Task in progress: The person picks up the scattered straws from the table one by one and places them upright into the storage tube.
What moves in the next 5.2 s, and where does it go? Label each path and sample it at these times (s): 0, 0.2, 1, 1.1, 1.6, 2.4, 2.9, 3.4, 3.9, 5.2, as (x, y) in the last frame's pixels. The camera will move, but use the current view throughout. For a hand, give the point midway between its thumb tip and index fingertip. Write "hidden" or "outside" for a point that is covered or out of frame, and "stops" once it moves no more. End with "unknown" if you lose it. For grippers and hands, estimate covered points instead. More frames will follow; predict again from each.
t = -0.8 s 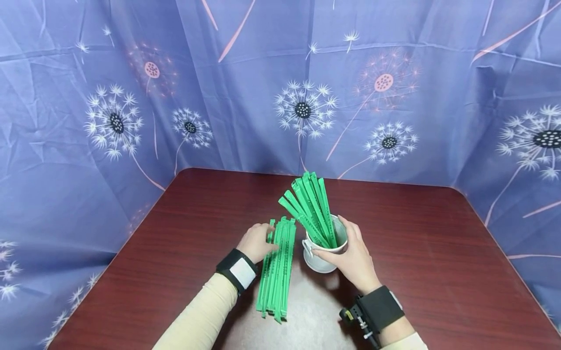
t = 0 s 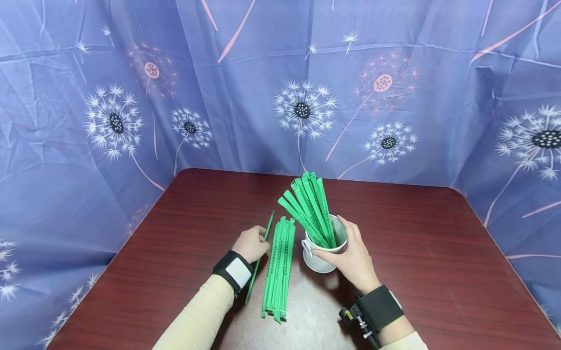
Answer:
green paper-wrapped straw: (259, 257) (261, 240) (265, 202) (265, 201) (280, 206) (305, 220) (303, 220) hidden hidden hidden
green paper-wrapped straw: hidden hidden hidden hidden hidden hidden hidden (269, 266) (268, 266) (269, 204)
left hand: (269, 237) (269, 224) (258, 189) (258, 188) (274, 196) (303, 220) (298, 228) (280, 241) (279, 241) (261, 186)

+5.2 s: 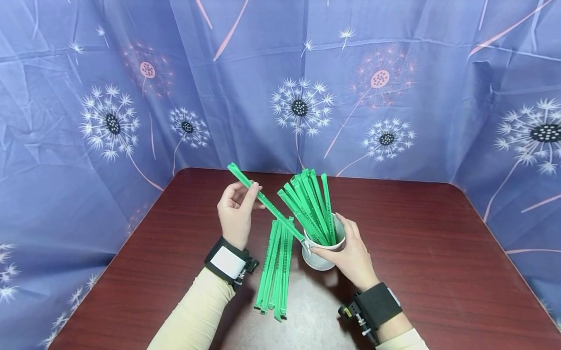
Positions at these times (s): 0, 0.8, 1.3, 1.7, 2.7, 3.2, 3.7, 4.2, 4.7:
green paper-wrapped straw: (266, 202) (285, 208) (297, 216) (301, 220) hidden hidden hidden hidden hidden
green paper-wrapped straw: hidden hidden hidden hidden (267, 263) (265, 256) (269, 228) (266, 201) (266, 195)
left hand: (258, 185) (278, 197) (292, 210) (296, 217) (275, 244) (270, 232) (271, 202) (255, 185) (258, 186)

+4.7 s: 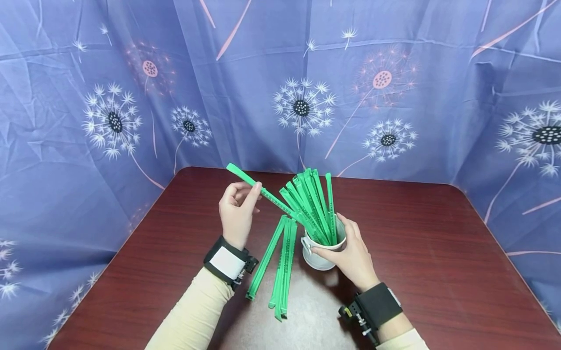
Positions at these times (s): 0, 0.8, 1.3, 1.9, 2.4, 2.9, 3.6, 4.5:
green paper-wrapped straw: (267, 194) (300, 216) (306, 220) hidden hidden hidden hidden hidden
green paper-wrapped straw: (266, 259) (266, 259) (266, 258) (266, 258) (268, 258) (269, 250) (266, 227) (270, 198)
left hand: (260, 186) (297, 212) (303, 221) (280, 239) (276, 243) (281, 234) (277, 211) (273, 192)

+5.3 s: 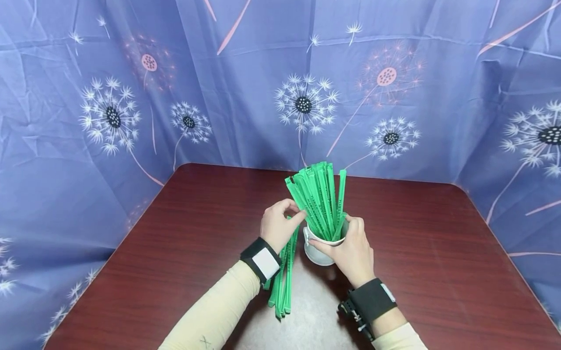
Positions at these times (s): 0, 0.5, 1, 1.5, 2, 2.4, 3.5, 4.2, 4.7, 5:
green paper-wrapped straw: (273, 250) (273, 250) (270, 249) (269, 214) (278, 189) (297, 202) hidden hidden hidden hidden
green paper-wrapped straw: hidden hidden hidden hidden hidden hidden (280, 264) (282, 263) (276, 252) (277, 224)
left hand: (307, 211) (291, 229) (275, 234) (277, 198) (277, 180) (297, 195) (287, 234) (290, 245) (288, 235) (284, 208)

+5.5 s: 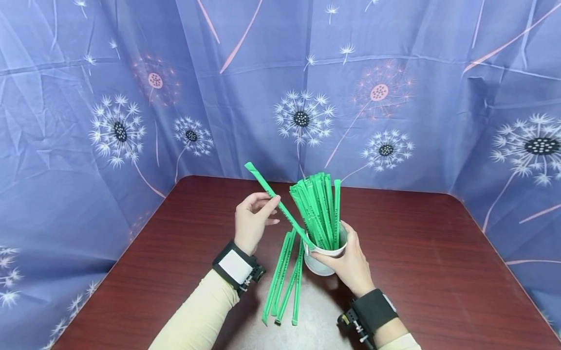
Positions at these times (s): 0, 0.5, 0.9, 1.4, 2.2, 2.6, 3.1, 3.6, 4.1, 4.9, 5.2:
green paper-wrapped straw: (278, 205) (271, 196) (284, 204) (305, 217) (304, 220) (304, 220) (304, 220) (304, 220) (304, 220) hidden hidden
green paper-wrapped straw: (276, 277) (276, 277) (276, 277) (276, 277) (276, 277) (276, 276) (268, 272) (272, 254) (280, 212) (303, 215) (307, 219)
left hand: (280, 198) (273, 193) (288, 202) (308, 221) (297, 237) (286, 252) (281, 245) (287, 223) (276, 185) (300, 205) (306, 213)

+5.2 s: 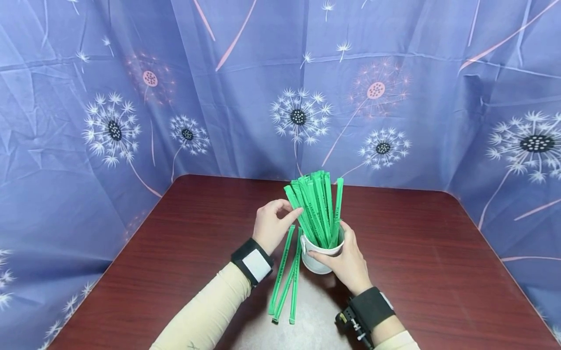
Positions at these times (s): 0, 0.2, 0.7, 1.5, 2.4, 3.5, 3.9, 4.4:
green paper-wrapped straw: (281, 269) (281, 269) (281, 269) (277, 267) (272, 248) (274, 202) (274, 195) (284, 205)
left hand: (303, 212) (304, 217) (303, 227) (285, 251) (281, 231) (276, 193) (277, 189) (288, 198)

